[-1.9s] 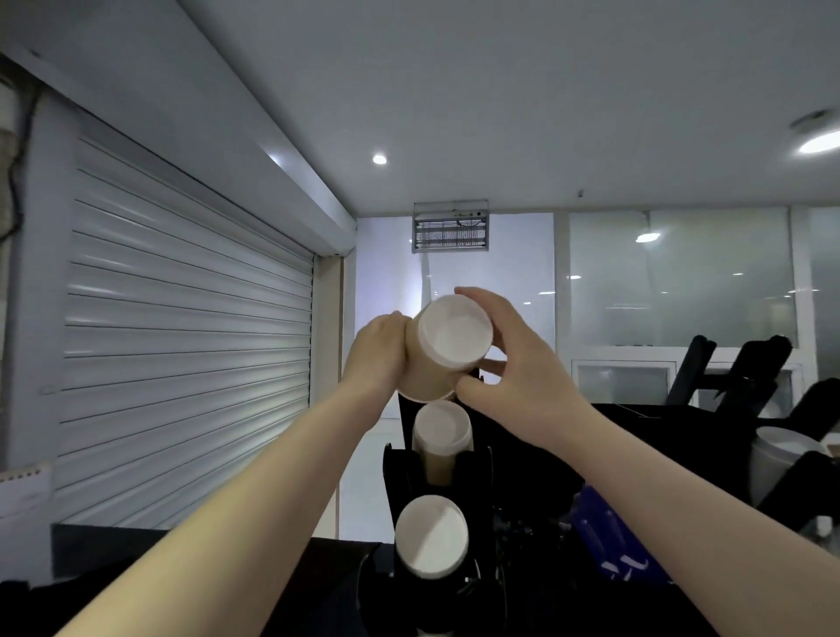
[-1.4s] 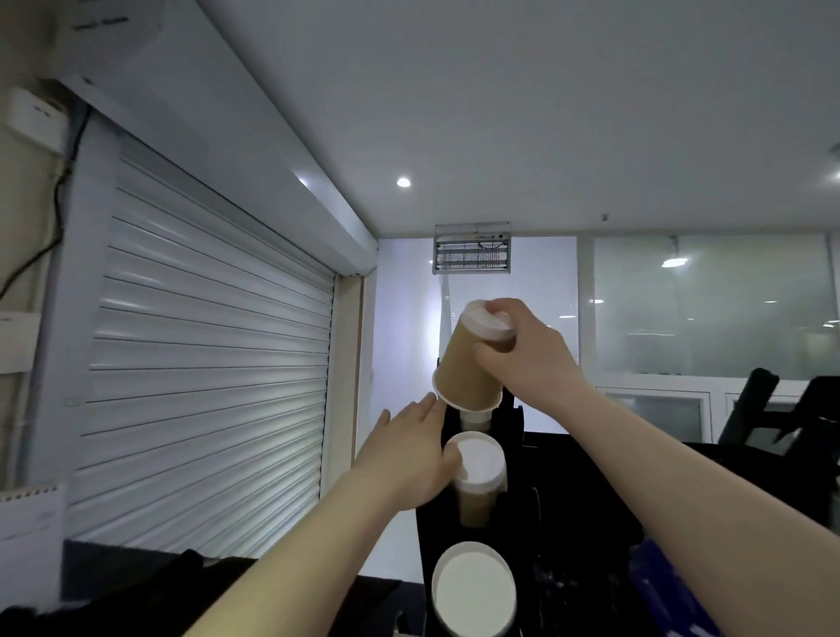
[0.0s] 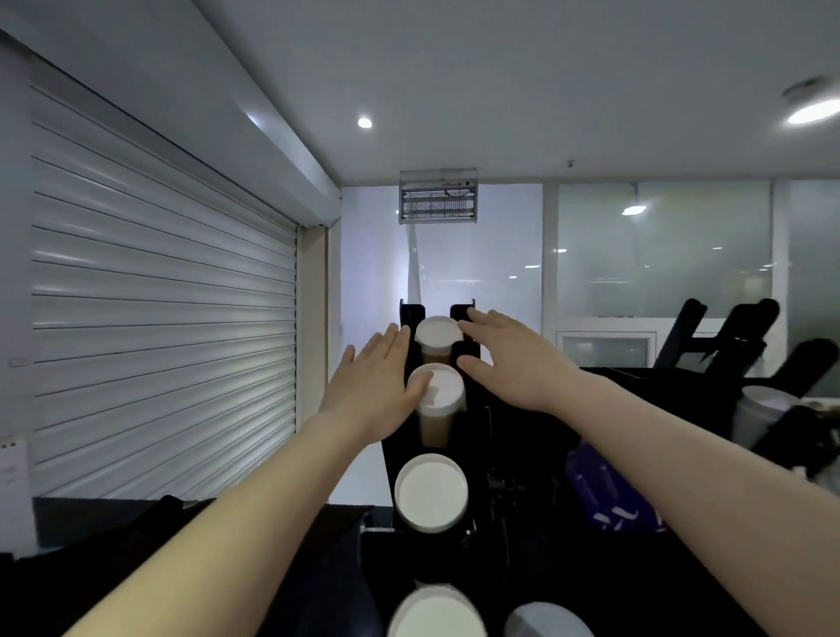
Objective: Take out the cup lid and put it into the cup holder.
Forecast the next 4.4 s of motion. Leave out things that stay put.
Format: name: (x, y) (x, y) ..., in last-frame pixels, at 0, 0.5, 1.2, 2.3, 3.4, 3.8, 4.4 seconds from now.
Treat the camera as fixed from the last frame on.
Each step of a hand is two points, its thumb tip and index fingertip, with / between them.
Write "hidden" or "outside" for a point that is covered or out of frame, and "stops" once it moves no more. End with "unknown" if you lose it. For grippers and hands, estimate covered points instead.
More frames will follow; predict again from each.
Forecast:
left hand: (424, 366)/(405, 321) (507, 409)/(506, 326) outside outside outside outside (803, 345)/(755, 294)
right hand: (458, 354)/(456, 316) (587, 411)/(560, 340) outside outside outside outside outside

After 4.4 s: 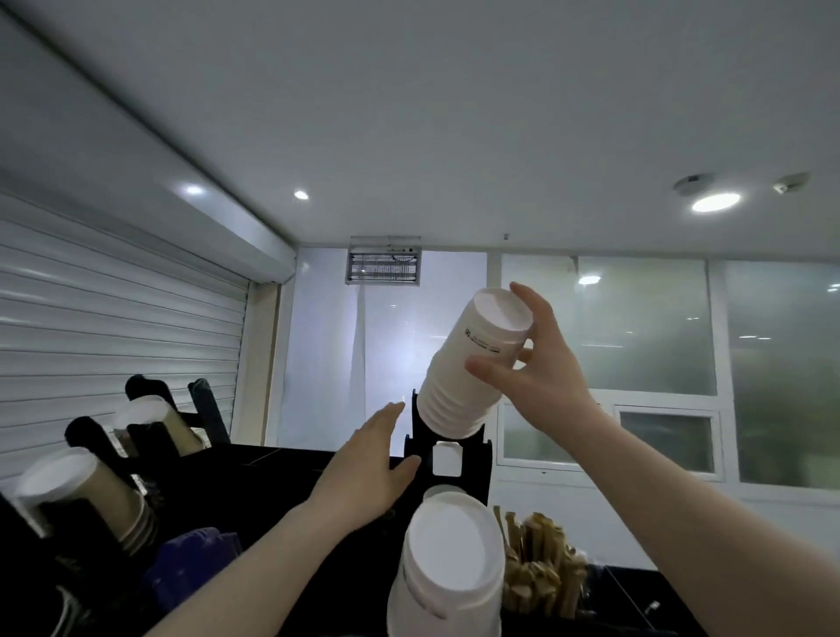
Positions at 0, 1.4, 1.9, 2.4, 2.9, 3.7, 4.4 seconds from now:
stack of white paper cups: (472, 364) (459, 378) (441, 419) (448, 427) (448, 447) stops
stack of white paper cups: (449, 571) (449, 571) (449, 571) (449, 571) (449, 571) (448, 566) (462, 517)
left hand: (420, 448)/(403, 393) (424, 447)/(422, 397) (433, 473)/(428, 429) (432, 472)/(419, 419) (381, 587)/(390, 535) outside/(427, 604) (454, 607)/(432, 541)
right hand: (467, 358)/(509, 280) (450, 361)/(481, 317) (436, 443)/(438, 387) (436, 423)/(456, 386) (502, 557)/(477, 543) outside/(455, 609) outside/(450, 570)

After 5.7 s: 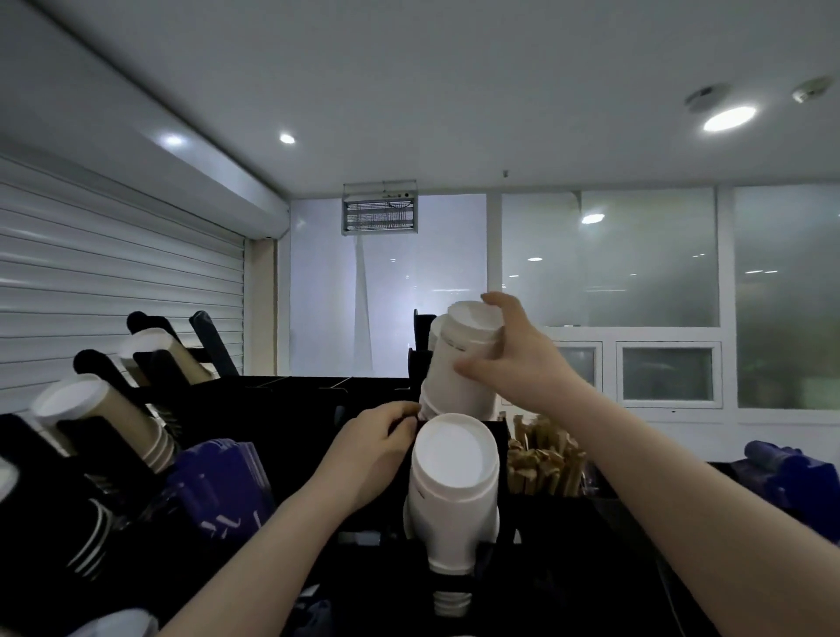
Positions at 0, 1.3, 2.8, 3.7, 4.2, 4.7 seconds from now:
stack of white paper cups: (463, 361) (428, 373) (449, 409) (446, 425) stops
stack of white paper cups: (453, 486) (453, 486) (453, 486) (457, 475) (455, 443) (475, 475)
left hand: (417, 415)/(437, 412) (381, 419)/(395, 390) (410, 406)/(421, 396) (409, 471)/(416, 518) (407, 423)/(434, 455) (382, 437)/(404, 443)
right hand: (456, 358)/(479, 297) (433, 387)/(431, 315) (447, 395)/(436, 379) (486, 462)/(474, 508) (486, 434)/(487, 490) (514, 533)/(483, 424)

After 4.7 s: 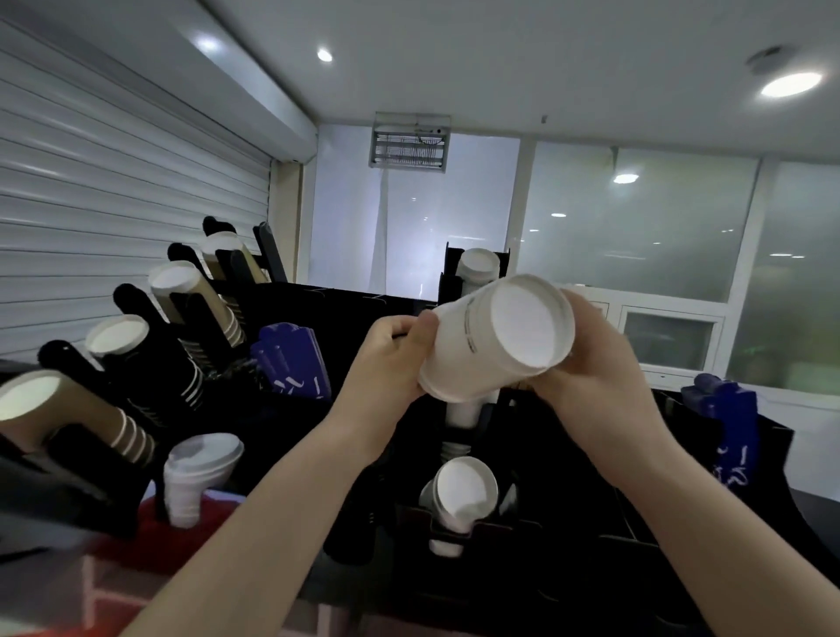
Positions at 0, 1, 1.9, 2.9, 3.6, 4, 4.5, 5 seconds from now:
stack of white paper cups: (496, 339) (466, 452) (458, 485) stops
stack of white paper cups: (466, 411) (466, 411) (466, 411) (478, 362) (534, 252) (493, 268) (465, 312) (465, 316)
left hand: (439, 309)/(445, 326) (404, 438)/(416, 404) (413, 404)/(408, 370) (452, 347)/(449, 400) (476, 266)/(493, 284) (477, 353)/(438, 301) (468, 343)/(435, 300) (468, 343)/(435, 303)
right hand: (516, 372)/(509, 299) (453, 471)/(470, 377) (523, 380)/(506, 382) (495, 375)/(498, 402) (506, 276)/(549, 219) (482, 268)/(516, 219) (456, 333)/(468, 286) (481, 323)/(463, 317)

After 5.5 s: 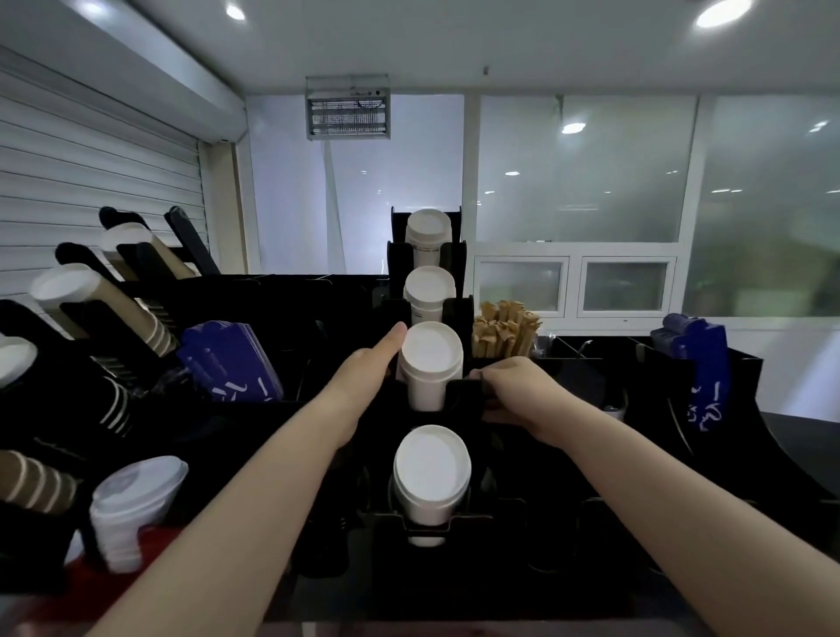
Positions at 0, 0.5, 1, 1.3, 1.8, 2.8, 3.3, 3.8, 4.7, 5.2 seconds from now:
stack of white paper cups: (429, 361) (435, 361) (429, 362) (429, 363) (432, 354) (439, 223) (427, 261) (421, 285) (429, 283) (429, 283)
left hand: (407, 321)/(412, 363) (410, 333)/(408, 388) (403, 333)/(405, 387) (403, 334)/(404, 387) (408, 322)/(409, 384) (399, 184)/(432, 209) (427, 342)/(391, 270) (424, 357)/(387, 278) (471, 463)/(453, 363) outside/(237, 519)
right hand: (467, 377)/(465, 387) (467, 379)/(470, 383) (452, 363)/(450, 377) (449, 364)/(442, 372) (450, 346)/(446, 365) (423, 237)/(448, 149) (412, 257)/(433, 205) (423, 304)/(418, 244) (552, 459)/(543, 388) (427, 580)/(407, 521)

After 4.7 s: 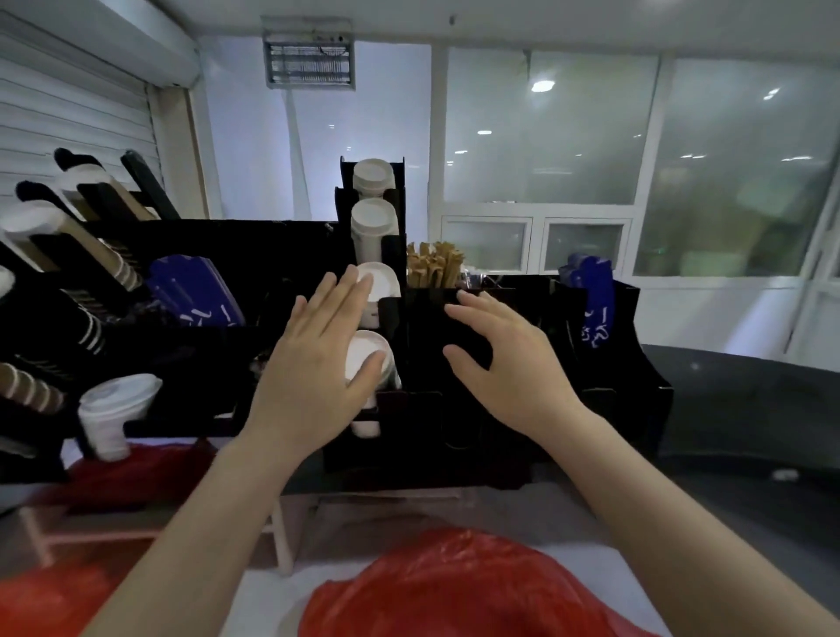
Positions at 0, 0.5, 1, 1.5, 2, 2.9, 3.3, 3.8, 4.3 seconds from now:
stack of black cup lids: (279, 368) (279, 368) (279, 368) (279, 368) (279, 368) (271, 367) (268, 356) (220, 320) (223, 311)
left hand: (382, 343)/(369, 270) (224, 456)/(204, 375) outside outside (79, 479)/(92, 409) (198, 465)/(193, 392) (198, 464)/(192, 391) (184, 460)/(182, 391) (188, 433)/(181, 365)
right hand: (444, 342)/(443, 294) (345, 415)/(332, 379) outside outside (224, 415)/(221, 374) (266, 387)/(258, 339) (269, 374)/(261, 324) (224, 353)/(214, 299) (223, 344)/(222, 281)

